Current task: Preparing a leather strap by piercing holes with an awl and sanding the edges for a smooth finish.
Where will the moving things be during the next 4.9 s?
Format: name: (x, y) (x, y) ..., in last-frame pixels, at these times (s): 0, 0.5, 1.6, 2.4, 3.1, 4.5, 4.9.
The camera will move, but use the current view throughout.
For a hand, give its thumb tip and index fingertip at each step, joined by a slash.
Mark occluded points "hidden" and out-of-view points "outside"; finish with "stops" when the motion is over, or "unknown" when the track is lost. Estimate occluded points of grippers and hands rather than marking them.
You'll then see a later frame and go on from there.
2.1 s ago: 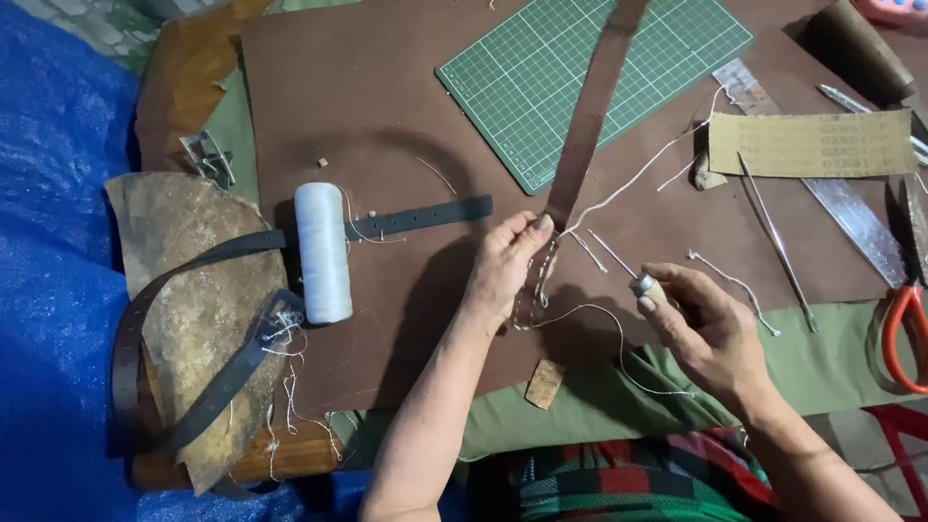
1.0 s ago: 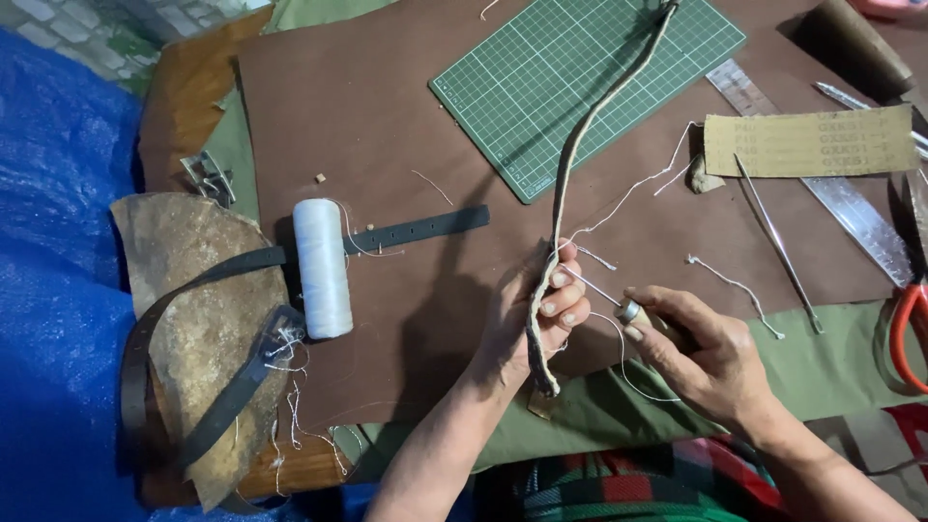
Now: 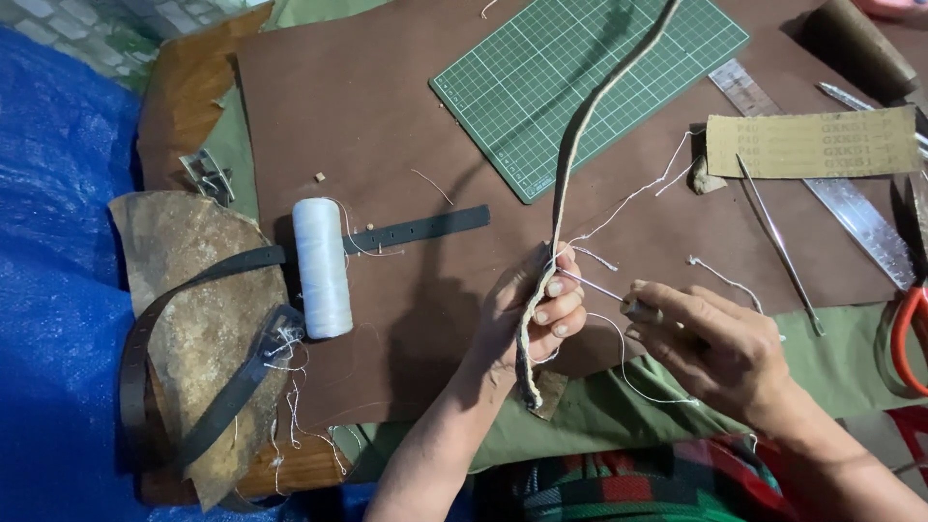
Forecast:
brown leather strap: (564, 177) (584, 176) (566, 171) (594, 182) (583, 184) (646, 205) (650, 215)
wooden-handled awl: (635, 306) (642, 305) (635, 303) (633, 304) (631, 310) (634, 332) (638, 337)
white stitching thread: (568, 248) (576, 252) (570, 250) (580, 261) (579, 256) (580, 290) (585, 293)
left hand: (549, 248)/(560, 261) (554, 257)/(569, 272) (545, 254)/(562, 274) (551, 269)/(561, 235) (544, 259)/(563, 241) (600, 321)/(613, 268) (608, 329)/(621, 273)
right hand: (645, 332)/(640, 290) (642, 330)/(647, 296) (634, 329)/(645, 294) (634, 328)/(643, 292) (632, 341)/(638, 291) (638, 353)/(632, 317) (645, 360)/(636, 321)

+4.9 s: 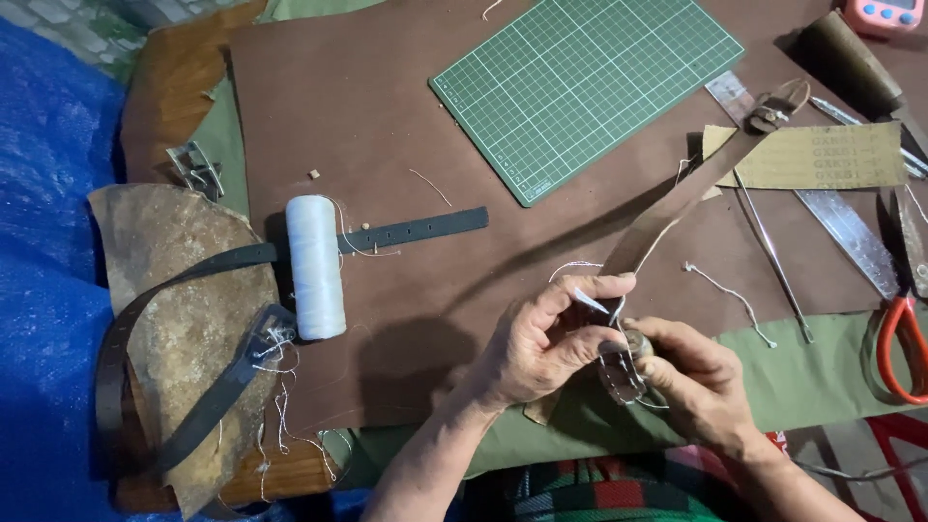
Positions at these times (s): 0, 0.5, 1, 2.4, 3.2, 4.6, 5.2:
brown leather strap: (655, 225) (650, 221) (643, 213) (621, 211) (616, 204) (589, 229) (613, 222)
wooden-handled awl: (635, 345) (629, 337) (625, 353) (662, 369) (641, 362) (606, 344) (622, 342)
white stitching thread: (589, 302) (594, 298) (588, 305) (600, 309) (587, 303) (559, 299) (576, 309)
left hand: (613, 338)/(624, 282) (577, 306)/(582, 290) (566, 319)/(569, 305) (581, 340)/(587, 324) (569, 336)/(575, 320) (526, 314)/(528, 307) (545, 333)/(546, 322)
right hand: (642, 368)/(633, 329) (635, 363)/(645, 319) (639, 385)/(624, 342) (673, 410)/(677, 351) (677, 368)/(639, 361) (609, 380)/(632, 331) (646, 363)/(615, 336)

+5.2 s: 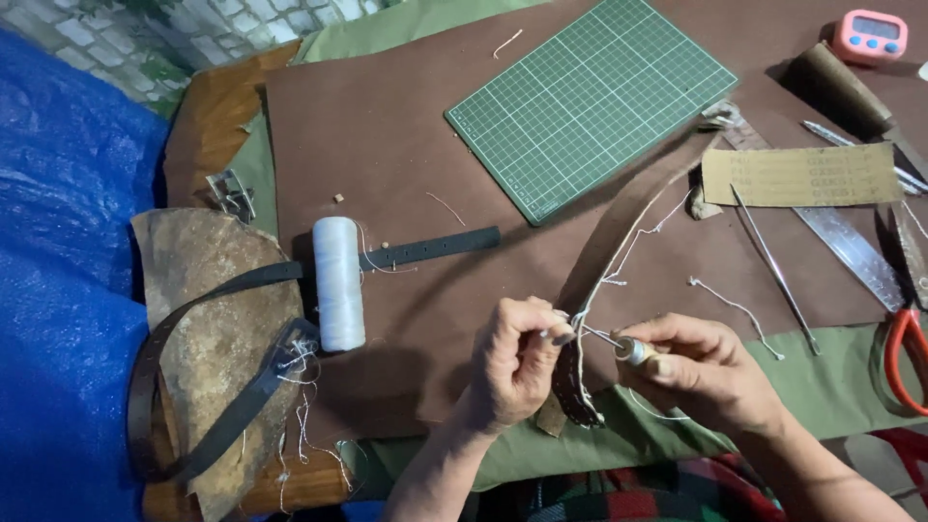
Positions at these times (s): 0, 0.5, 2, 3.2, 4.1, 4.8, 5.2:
brown leather strap: (615, 232) (624, 241) (635, 231) (636, 239) (645, 224) (622, 249) (632, 236)
wooden-handled awl: (629, 349) (604, 358) (625, 327) (622, 334) (615, 348) (592, 352) (588, 342)
white stitching thread: (583, 313) (579, 313) (610, 310) (617, 324) (615, 276) (565, 268) (552, 256)
left hand: (554, 335)/(556, 326) (549, 330)/(556, 321) (583, 327)/(579, 324) (592, 322)/(577, 326) (579, 313)/(593, 306) (564, 284)/(557, 296) (544, 267)/(543, 278)
right hand: (653, 369)/(623, 344) (615, 382)/(607, 341) (628, 311)/(624, 294) (651, 343)/(646, 328) (632, 253)/(638, 248) (598, 196)/(592, 199) (585, 309)/(582, 290)

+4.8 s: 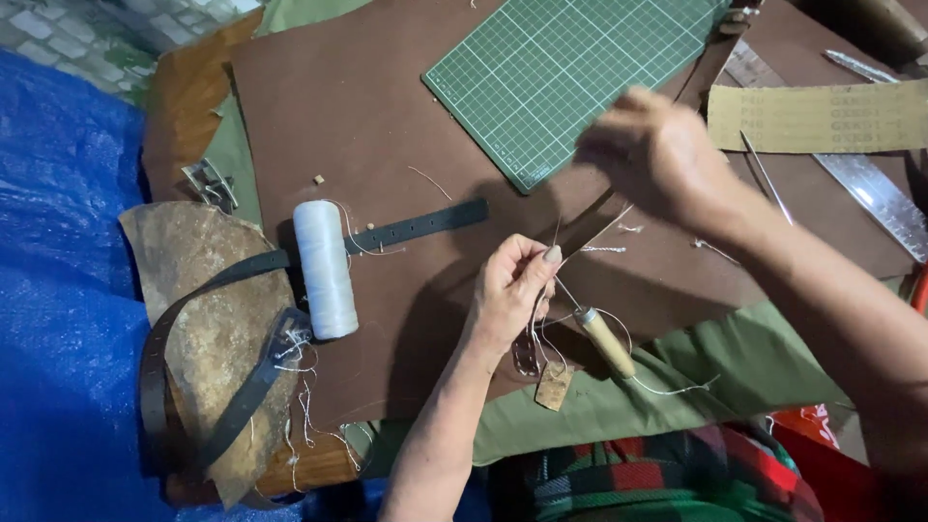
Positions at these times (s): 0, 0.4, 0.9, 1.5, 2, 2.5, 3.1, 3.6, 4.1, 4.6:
brown leather strap: (616, 207) (629, 192) (628, 183) (636, 178) (629, 179) (629, 160) (612, 163) (613, 164) (613, 163) (629, 170)
wooden-handled awl: (589, 319) (586, 308) (589, 298) (597, 308) (603, 310) (618, 290) (613, 313) (623, 315) (628, 315) (620, 319)
white stitching thread: (557, 232) (544, 220) (542, 215) (549, 216) (548, 215) (547, 212) (550, 237) stops
left hand: (555, 250)/(550, 263) (535, 233)/(536, 244) (537, 229)/(539, 240) (543, 230)/(546, 240) (545, 231)/(548, 241) (552, 228)/(552, 231) (587, 248)/(574, 253) (597, 251)/(584, 256) (595, 249)/(582, 257) (599, 277)/(571, 250)
right hand: (590, 151)/(583, 154) (578, 275)/(574, 255) (588, 288)/(571, 312) (607, 295)/(574, 306) (616, 297)/(580, 308) (609, 299)/(609, 272) (628, 313)/(601, 309) (640, 318)/(614, 316) (646, 320)/(624, 326) (629, 324)/(604, 312)

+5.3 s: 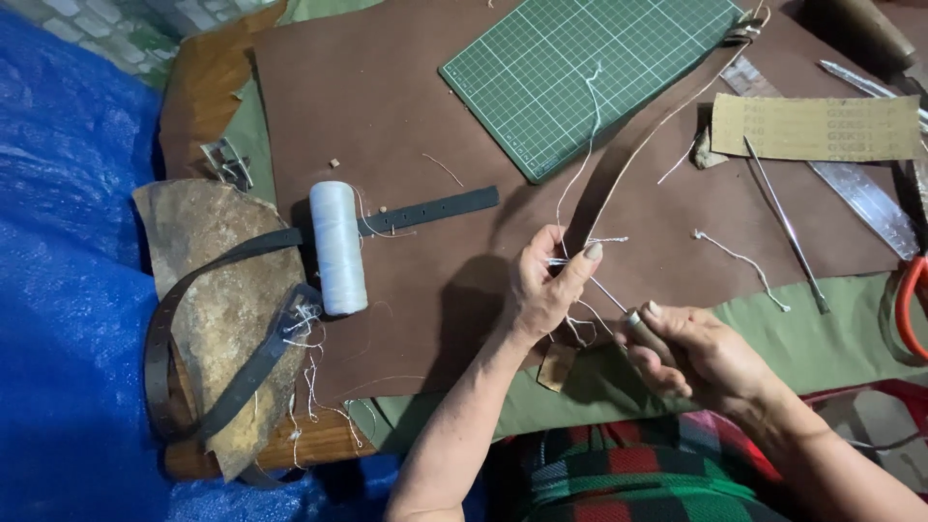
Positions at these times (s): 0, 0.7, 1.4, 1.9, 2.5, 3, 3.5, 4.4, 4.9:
brown leather strap: (621, 157) (625, 153) (535, 154) (539, 154) (570, 153) (557, 162) (558, 159) (618, 147) (628, 143)
wooden-handled awl: (634, 319) (620, 307) (686, 320) (651, 278) (600, 229) (631, 215) (774, 162) (634, 175) (644, 174)
white stitching thread: (561, 239) (557, 215) (549, 271) (553, 270) (556, 261) (570, 250) (576, 248) (572, 249) (553, 239)
left hand: (596, 249)/(582, 257) (571, 240)/(593, 240) (516, 217)/(539, 229) (506, 216)/(550, 216) (538, 240)/(565, 215) (512, 234)/(561, 224) (516, 232)/(564, 219) (606, 268)/(568, 250) (589, 252)/(579, 254)
right hand: (646, 306)/(620, 340) (637, 300)/(608, 318) (695, 334)/(672, 314) (615, 307)/(625, 292) (545, 260)/(563, 246) (589, 247)/(599, 233) (722, 201)/(724, 186) (586, 215)/(604, 199) (593, 211)/(615, 199)

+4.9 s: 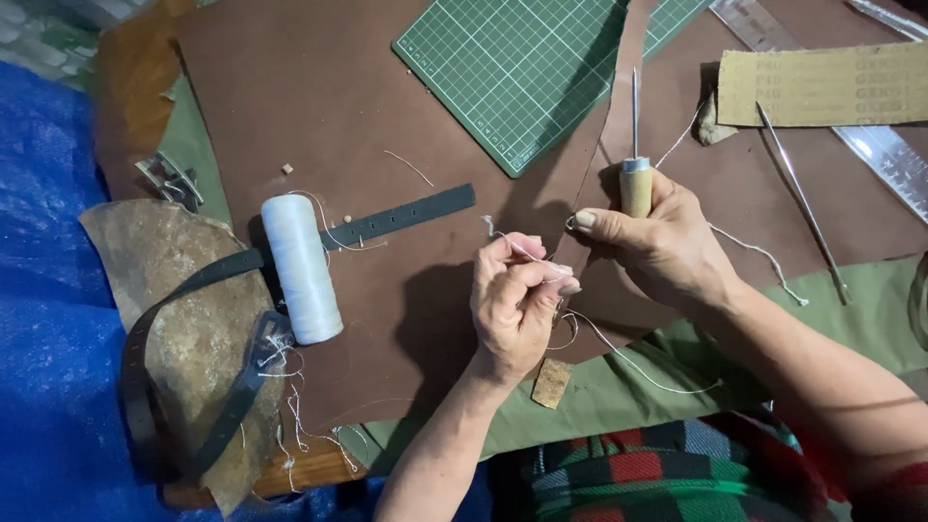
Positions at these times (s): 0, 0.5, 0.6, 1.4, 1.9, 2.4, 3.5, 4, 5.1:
brown leather strap: (613, 138) (617, 133) (613, 134) (618, 134) (586, 138) (585, 133) (558, 141) (547, 140) (518, 126)
wooden-handled awl: (635, 170) (634, 174) (627, 185) (637, 181) (689, 158) (703, 160) (613, 235) (615, 226) (614, 213)
white stitching thread: (534, 257) (551, 260) (554, 259) (556, 265) (552, 256) (545, 254) (537, 257) (534, 252) (532, 241)
left hand: (574, 276)/(563, 278) (565, 277)/(558, 273) (561, 275)/(554, 274) (540, 259)/(539, 250) (567, 270)/(559, 274) (568, 285)/(550, 268) (528, 263)/(536, 280) (506, 261)/(532, 278) (525, 253)/(500, 207)
right hand: (578, 217)/(603, 199) (572, 222)/(594, 204) (571, 237)/(590, 218) (574, 218)/(601, 211) (621, 186)/(637, 173) (654, 170)/(654, 166) (572, 268)/(572, 247) (577, 253)/(577, 240) (574, 245)/(577, 226)

